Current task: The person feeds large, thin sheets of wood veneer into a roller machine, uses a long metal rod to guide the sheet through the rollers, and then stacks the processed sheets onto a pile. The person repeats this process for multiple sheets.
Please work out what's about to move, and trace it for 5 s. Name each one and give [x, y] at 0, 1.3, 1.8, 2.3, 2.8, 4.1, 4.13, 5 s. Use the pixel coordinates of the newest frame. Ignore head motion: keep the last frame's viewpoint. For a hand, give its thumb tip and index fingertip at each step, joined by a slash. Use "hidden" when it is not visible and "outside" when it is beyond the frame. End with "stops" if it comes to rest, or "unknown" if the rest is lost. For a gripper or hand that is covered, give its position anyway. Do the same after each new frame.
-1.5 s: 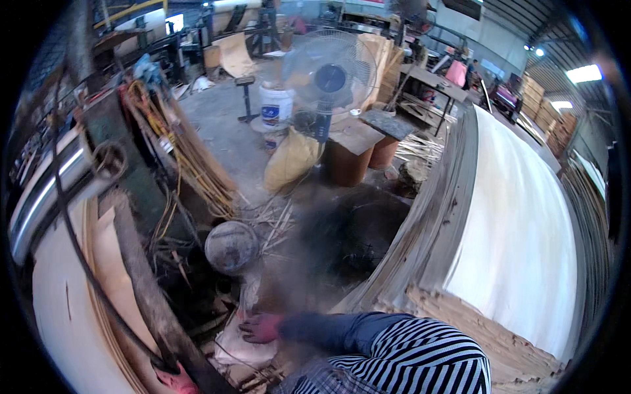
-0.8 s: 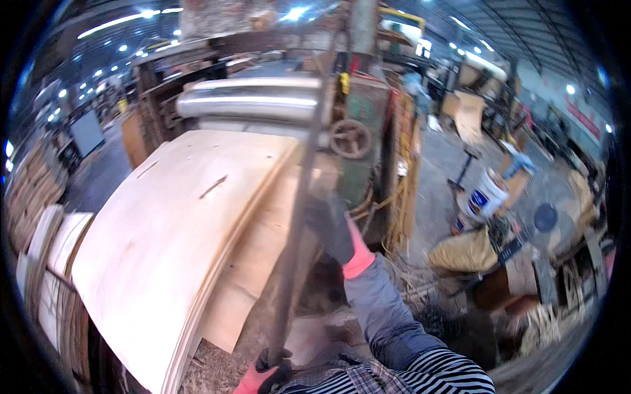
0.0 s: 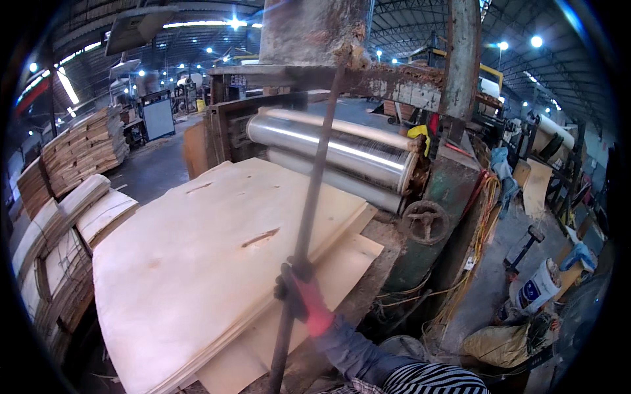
long dark metal rod: [310, 212] [329, 195] [329, 193] [329, 185] [331, 180] [327, 191] stops
left hand: [288, 389]/[277, 380] [307, 355]/[294, 340] [306, 340]/[294, 326] [306, 334]/[294, 320] stops
right hand: [285, 269]/[290, 261] [323, 188]/[325, 186] [316, 201]/[320, 196] [315, 201]/[319, 198] stops

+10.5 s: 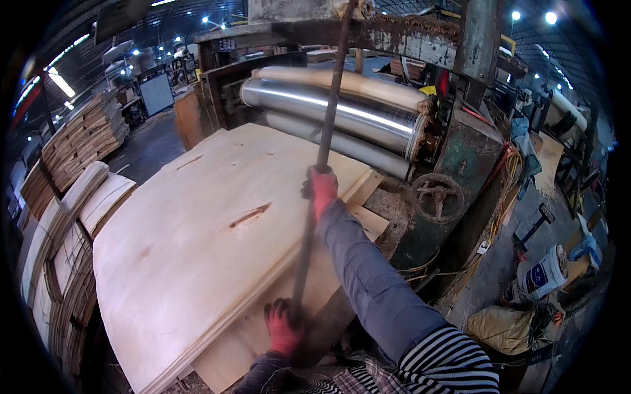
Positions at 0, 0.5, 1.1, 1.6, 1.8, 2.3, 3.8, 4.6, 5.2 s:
long dark metal rod: [322, 158] [285, 177] [240, 238] [225, 266] [256, 258] [397, 179] [306, 240] stops
left hand: [303, 321]/[293, 306] [270, 378]/[266, 366] outside outside outside [298, 379]/[283, 361] outside unknown
right hand: [311, 168]/[312, 173] [270, 197]/[271, 204] [245, 228]/[248, 236] [215, 300]/[217, 302] [238, 303]/[233, 299] [366, 217]/[357, 217] [251, 356]/[270, 345] [159, 337]/[156, 319] [190, 361]/[180, 339]

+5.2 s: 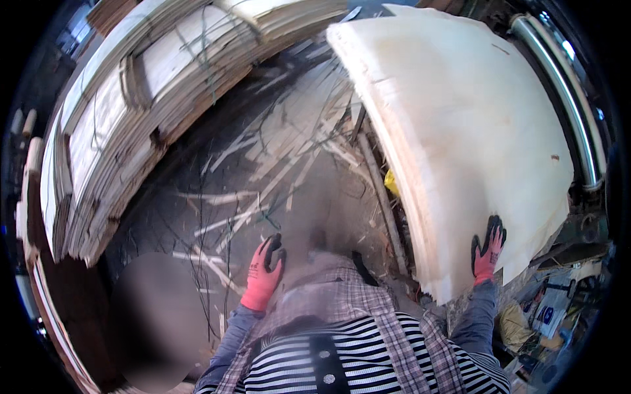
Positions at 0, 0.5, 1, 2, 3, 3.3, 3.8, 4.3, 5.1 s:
left hand: [281, 256]/[274, 240] [322, 156]/[328, 133] [369, 96]/[384, 78] [399, 88]/[414, 79] [382, 106]/[400, 91] [388, 105]/[402, 90] [391, 100]/[407, 88] [393, 100]/[410, 87] [395, 99]/[412, 86]
right hand: [476, 248]/[494, 226] [483, 237]/[501, 229] [484, 241]/[497, 257] [484, 226]/[492, 249] [487, 242]/[497, 260] [499, 236]/[506, 259] [499, 242]/[504, 263] stops

